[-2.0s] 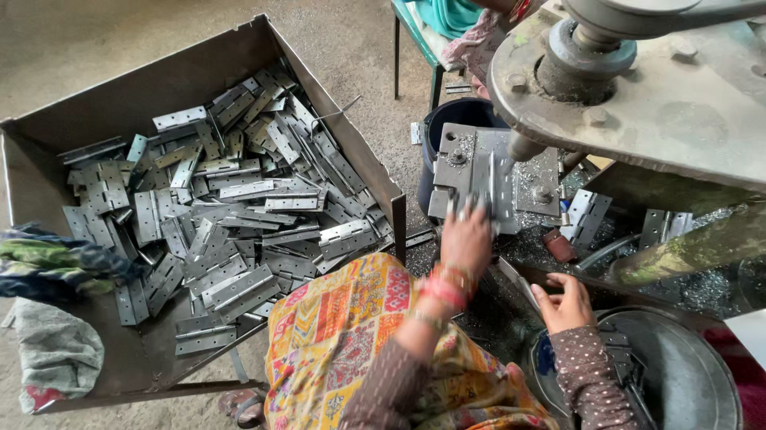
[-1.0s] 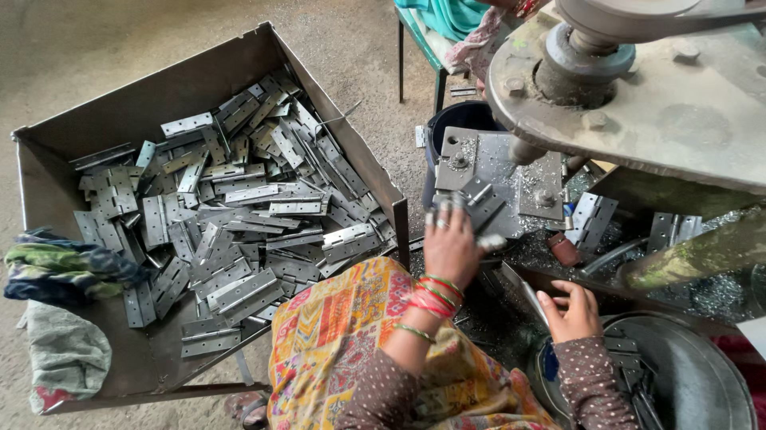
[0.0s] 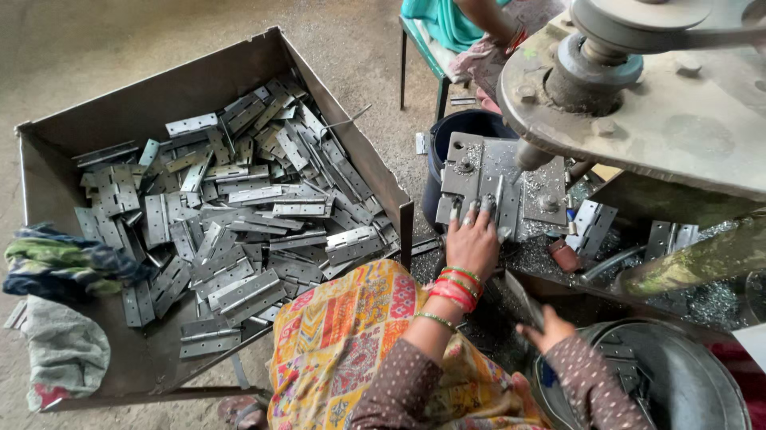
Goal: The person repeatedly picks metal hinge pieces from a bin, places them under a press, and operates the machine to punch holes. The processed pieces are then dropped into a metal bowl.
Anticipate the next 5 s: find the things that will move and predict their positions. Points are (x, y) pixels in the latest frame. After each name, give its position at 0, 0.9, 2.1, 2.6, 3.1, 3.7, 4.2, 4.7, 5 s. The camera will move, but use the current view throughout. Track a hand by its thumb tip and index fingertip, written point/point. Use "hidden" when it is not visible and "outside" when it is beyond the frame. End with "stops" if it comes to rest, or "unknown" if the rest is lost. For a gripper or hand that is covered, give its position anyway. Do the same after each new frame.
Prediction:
steel hinge: (498, 203) (496, 167) hidden hidden (499, 147) stops
steel hinge: (250, 296) (250, 296) (250, 296) (253, 274) (264, 272) (493, 215) (498, 205) (496, 202) (500, 182)
metal press lever: (524, 301) (517, 305) (545, 282) (537, 277) (530, 272) (531, 291) (526, 287) (514, 305) (526, 289)
left hand: (490, 231)/(487, 222) (494, 204)/(492, 199) (335, 253)/(326, 242) (254, 290)/(236, 270) (266, 282)/(252, 268) (502, 241)/(470, 216) (499, 237)/(484, 223) (494, 235)/(484, 227) (495, 217)/(489, 212)
right hand: (517, 324)/(543, 313) (513, 323)/(531, 319) (549, 278)/(568, 267) unknown

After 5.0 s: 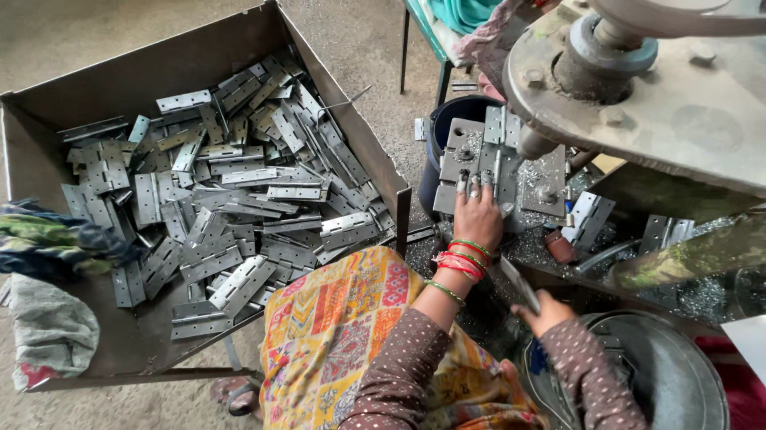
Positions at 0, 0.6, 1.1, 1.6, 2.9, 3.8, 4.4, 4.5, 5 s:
steel hinge: (498, 174) (495, 164) (500, 157) (493, 151) (507, 227) (499, 203) (500, 190) (498, 194) (500, 175)
metal press lever: (519, 284) (516, 287) (518, 285) (510, 291) (524, 293) (530, 294) (512, 299) stops
left hand: (492, 210)/(486, 205) (490, 202)/(486, 197) (486, 197)/(486, 195) (483, 188)/(483, 186) (495, 213)/(483, 204) (496, 240)/(488, 219) (496, 222)/(489, 209) stops
right hand: (514, 310)/(536, 308) (509, 313)/(529, 308) (512, 312)/(535, 304) (506, 315)/(527, 306) (547, 287)/(564, 280) (545, 292)/(560, 281) (504, 328)/(526, 313) (506, 322)/(527, 305) (501, 321)/(524, 307)

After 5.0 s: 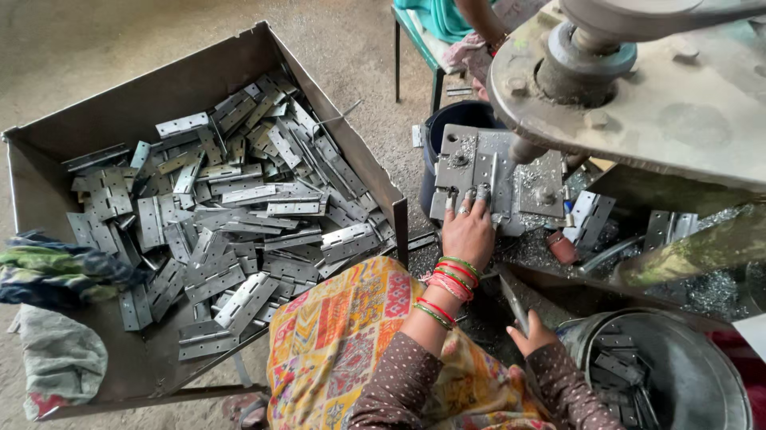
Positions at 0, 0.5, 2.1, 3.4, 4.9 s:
steel hinge: (493, 183) (496, 169) hidden (497, 148) (497, 148)
steel hinge: (245, 302) (245, 302) (201, 320) (391, 209) (499, 193)
metal press lever: (516, 307) (512, 305) (545, 272) (519, 285) (522, 301)
left hand: (486, 228)/(483, 219) (489, 213)/(485, 203) (234, 311)/(237, 299) (368, 223)/(364, 215) (491, 232)/(489, 218)
right hand: (505, 328)/(528, 313) (507, 327)/(528, 315) (537, 276)/(559, 275) (528, 298)/(543, 285) (517, 322)/(535, 306)

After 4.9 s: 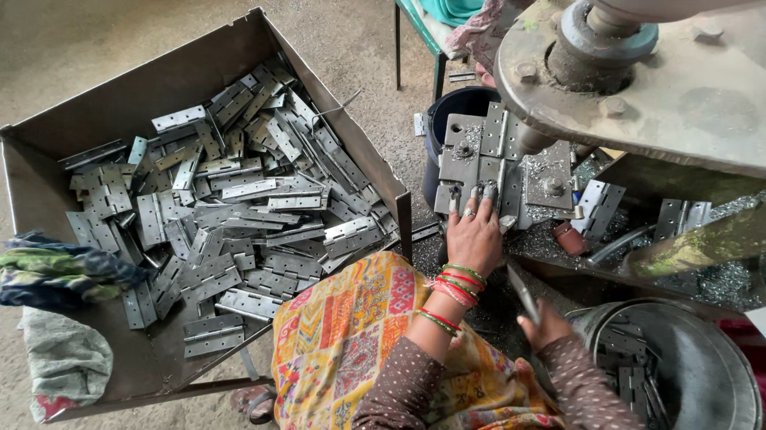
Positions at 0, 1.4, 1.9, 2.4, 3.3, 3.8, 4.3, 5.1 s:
steel hinge: (499, 188) (500, 161) (500, 140) (499, 147) (512, 251) (498, 202) (476, 192) (502, 194)
left hand: (492, 227)/(490, 212) (495, 206)/(493, 201) (488, 178)/(488, 175) (489, 180)/(487, 180) (499, 260)/(497, 243) (498, 214)/(496, 205) (491, 221)/(460, 194) (495, 226)/(490, 215)
right hand: (520, 315)/(538, 299) (512, 322)/(536, 307) (518, 315)/(539, 305) (511, 319)/(530, 312) (560, 279)/(581, 266) (557, 283)/(579, 270) (558, 284)/(578, 270) (521, 317)/(548, 293)

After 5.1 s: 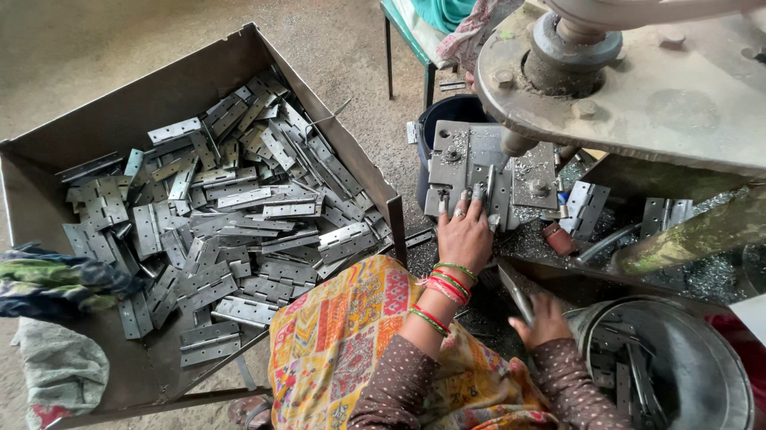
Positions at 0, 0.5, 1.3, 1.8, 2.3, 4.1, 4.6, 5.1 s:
steel hinge: (490, 193) (485, 192) (484, 176) (486, 160) (486, 149) hidden hidden hidden
steel hinge: (244, 311) (244, 311) (244, 311) (244, 311) (244, 311) (244, 311) (221, 315) (210, 274)
left hand: (483, 224)/(478, 213) (480, 221)/(477, 210) (481, 209)/(476, 198) (482, 197)/(480, 190) (480, 187)/(480, 176) (246, 307)/(203, 320) (223, 314)/(189, 335) (226, 276)/(197, 281)
right hand: (513, 314)/(538, 290) (511, 311)/(532, 298) (507, 319)/(526, 306) (510, 315)/(527, 309) (516, 308)/(536, 305) unknown

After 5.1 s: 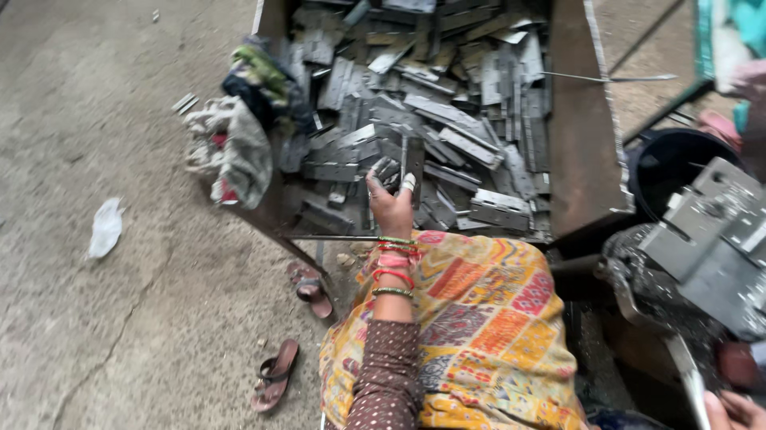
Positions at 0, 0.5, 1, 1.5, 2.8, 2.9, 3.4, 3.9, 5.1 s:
steel hinge: (403, 164) (721, 234) (726, 263) (741, 262) (733, 276) (747, 261) (748, 254) (753, 248) outside
metal press lever: hidden (685, 366) (685, 371) (687, 374) (642, 375) (656, 365) (649, 364) (633, 368) (667, 366)
left hand: (411, 174)/(385, 161) (690, 271)/(708, 229) (674, 304)/(713, 285) (688, 304)/(727, 282) (711, 301)/(712, 280) (713, 292)/(715, 272) (719, 283)/(721, 262) (714, 287)/(710, 271) (749, 272)/(736, 259)

